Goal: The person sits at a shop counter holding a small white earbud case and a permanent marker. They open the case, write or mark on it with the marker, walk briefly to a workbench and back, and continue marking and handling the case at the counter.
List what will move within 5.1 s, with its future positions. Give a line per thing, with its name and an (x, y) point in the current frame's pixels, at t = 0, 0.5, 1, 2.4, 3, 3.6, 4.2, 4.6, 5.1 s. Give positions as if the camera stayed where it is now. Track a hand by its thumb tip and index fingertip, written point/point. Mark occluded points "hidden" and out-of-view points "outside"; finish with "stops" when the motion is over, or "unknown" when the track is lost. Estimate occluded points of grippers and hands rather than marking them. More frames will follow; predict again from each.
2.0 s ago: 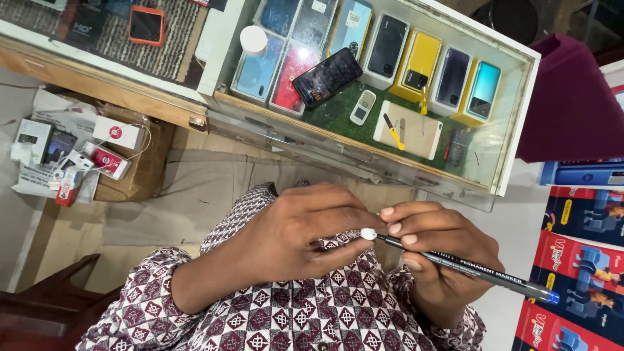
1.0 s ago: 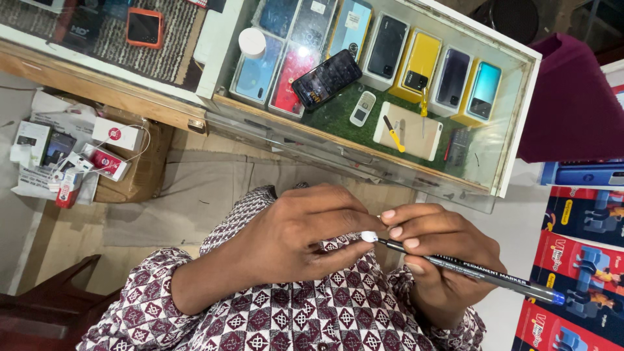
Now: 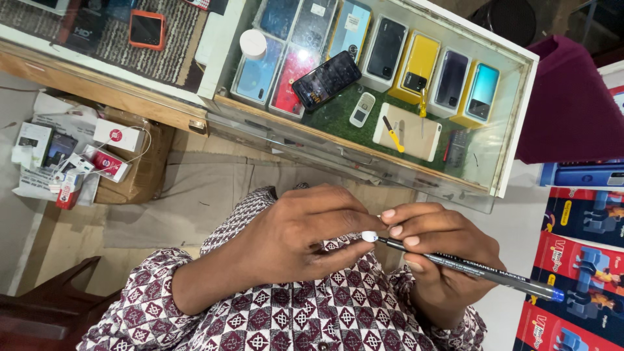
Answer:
small white earbud: (369, 236) (369, 239) (369, 235) (383, 263) (385, 237) (394, 248) (406, 252) (409, 258) (414, 275)
black permanent marker: (470, 268) (471, 271) (503, 290) (433, 309) (430, 280) (441, 287) (455, 285) (454, 291) (456, 312)
left hand: (368, 248)/(376, 229) (367, 249)/(377, 230) (367, 246)/(378, 225) (385, 281)/(391, 248) (372, 243)/(389, 221) (381, 255)/(396, 231) (392, 266)/(402, 241) (396, 271)/(406, 249) (400, 290)/(409, 266)
right hand: (411, 251)/(414, 238) (409, 252)/(413, 239) (465, 285)/(452, 253) (382, 277)/(425, 281) (382, 251)/(426, 236) (393, 255)/(434, 243) (409, 263)/(451, 245) (405, 267)/(452, 254) (409, 280)/(462, 279)

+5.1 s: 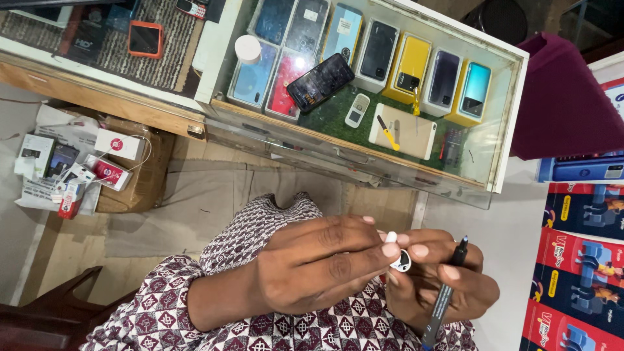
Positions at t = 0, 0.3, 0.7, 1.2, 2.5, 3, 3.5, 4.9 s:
small white earbud: (400, 258) (396, 262) (394, 265) (394, 267) (406, 268) (407, 277) (404, 283) (394, 264)
black permanent marker: (445, 294) (441, 299) (440, 305) (444, 306) (456, 287) (457, 293) (455, 301) (447, 289)
left hand: (386, 272)/(390, 245) (380, 272)/(386, 248) (380, 274)/(384, 257) (381, 276)/(383, 253) (394, 277)/(396, 266) (389, 294)/(397, 282) (382, 304)/(393, 293) (384, 286)/(388, 259)
right hand: (398, 267)/(448, 261) (392, 270)/(450, 270) (387, 274)/(445, 280) (382, 278)/(448, 281) (402, 285)/(456, 261) (402, 292)/(458, 267) (401, 294)/(456, 280) (399, 281)/(440, 261)

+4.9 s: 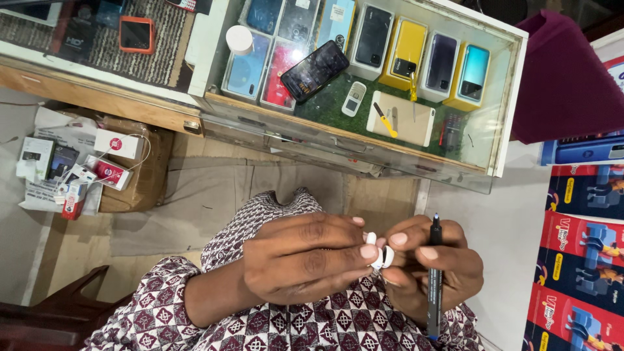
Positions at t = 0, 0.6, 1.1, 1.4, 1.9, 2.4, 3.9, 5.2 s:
small white earbud: (381, 254) (382, 252) (380, 248) (379, 249) (381, 250) (382, 252) (377, 258) (387, 242)
black permanent marker: (435, 277) (433, 272) (427, 270) (427, 269) (428, 269) (428, 271) (429, 268) (428, 258)
left hand: (370, 277)/(372, 251) (372, 265)/(377, 240) (371, 261)/(373, 239) (369, 261)/(370, 239) (372, 266)/(374, 244) (373, 268)/(375, 246) (357, 275)/(370, 251) (365, 253)/(389, 227)
right hand: (388, 270)/(427, 250) (389, 268)/(422, 244) (389, 265)/(413, 244) (390, 266)/(412, 242) (392, 265)/(412, 243) (389, 268)/(410, 248) (391, 263)/(402, 250) (391, 252)/(413, 234)

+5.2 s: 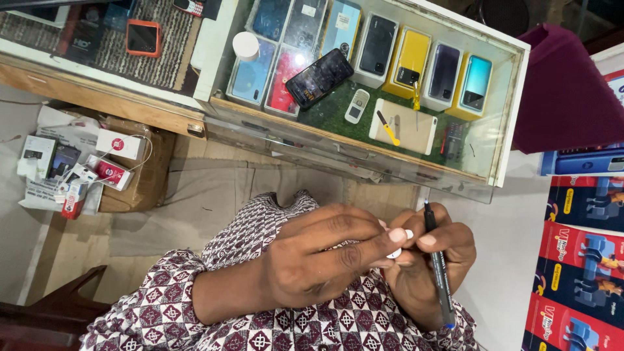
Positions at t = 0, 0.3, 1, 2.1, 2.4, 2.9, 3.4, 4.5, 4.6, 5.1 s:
small white earbud: (398, 248) (397, 245) (389, 240) (390, 244) (390, 253) (391, 261) (392, 270) (400, 282) (403, 283) (404, 268)
black permanent marker: (438, 264) (442, 254) (433, 258) (429, 273) (434, 279) (436, 287) (435, 294) (447, 301) (448, 302) (447, 293)
left hand: (375, 259)/(401, 233) (365, 255)/(397, 227) (379, 253)/(390, 219) (375, 259)/(377, 234) (378, 269)/(374, 240) (372, 275)/(373, 251) (369, 285)/(376, 262) (369, 285)/(379, 276) (372, 286)/(381, 279) (374, 275)/(389, 259)
right hand: (401, 258)/(423, 240) (401, 253)/(428, 229) (401, 253)/(416, 230) (388, 256)/(406, 238) (394, 265)/(407, 246) (396, 274)/(408, 254) (395, 279)/(404, 262) (391, 282)/(415, 271) (393, 286)/(417, 276) (393, 271)/(417, 264)

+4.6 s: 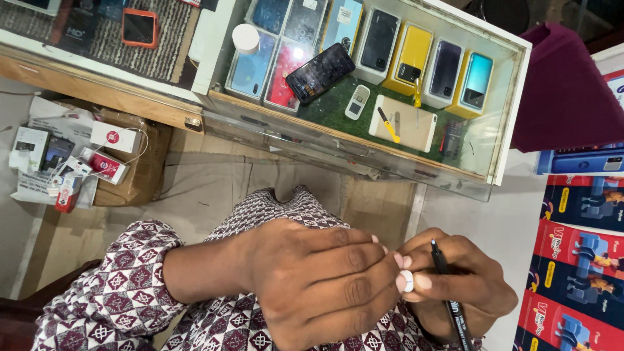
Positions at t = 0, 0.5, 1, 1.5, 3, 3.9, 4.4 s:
small white earbud: (408, 281) (409, 265) (406, 271) (399, 270) (409, 285) (384, 256) (385, 262)
black permanent marker: (451, 300) (450, 291) (446, 295) (440, 296) (448, 304) (423, 295) (420, 300)
left hand: (378, 283)/(388, 276) (381, 272)/(396, 256) (371, 278)/(397, 265) (374, 277)/(397, 269) (371, 293)/(396, 281) (368, 266)/(379, 235) (367, 263)/(379, 242)
right hand: (395, 283)/(420, 274) (395, 268)/(421, 261) (392, 277)/(419, 267) (397, 276)/(412, 269) (393, 286)/(421, 274) (377, 268)/(404, 247) (378, 268)/(400, 251)

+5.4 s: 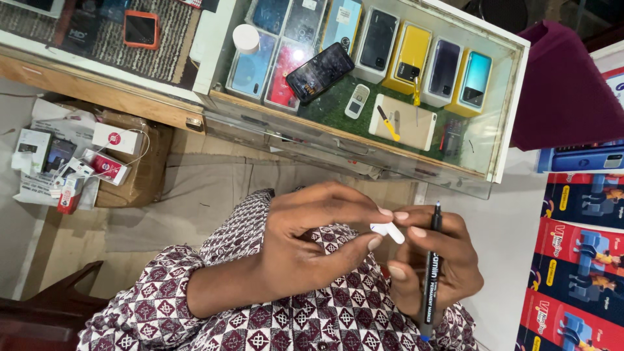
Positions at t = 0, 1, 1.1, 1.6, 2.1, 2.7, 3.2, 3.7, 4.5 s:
small white earbud: (387, 231) (373, 228) (370, 227) (349, 212) (321, 215) (317, 232) outside outside outside
black permanent marker: (432, 272) (411, 263) (409, 264) (396, 273) (348, 319) (355, 326) outside outside outside
left hand: (374, 239)/(382, 216) (364, 236)/(365, 211) (360, 234)/(361, 211) (335, 209)/(349, 197) (308, 213)/(319, 199) (309, 227)/(327, 219) outside outside outside
right hand: (395, 257)/(422, 226) (377, 243)/(391, 230) (371, 244)/(391, 228) (369, 246)/(389, 231) (331, 299)/(346, 283) (354, 294)/(379, 290) outside outside outside

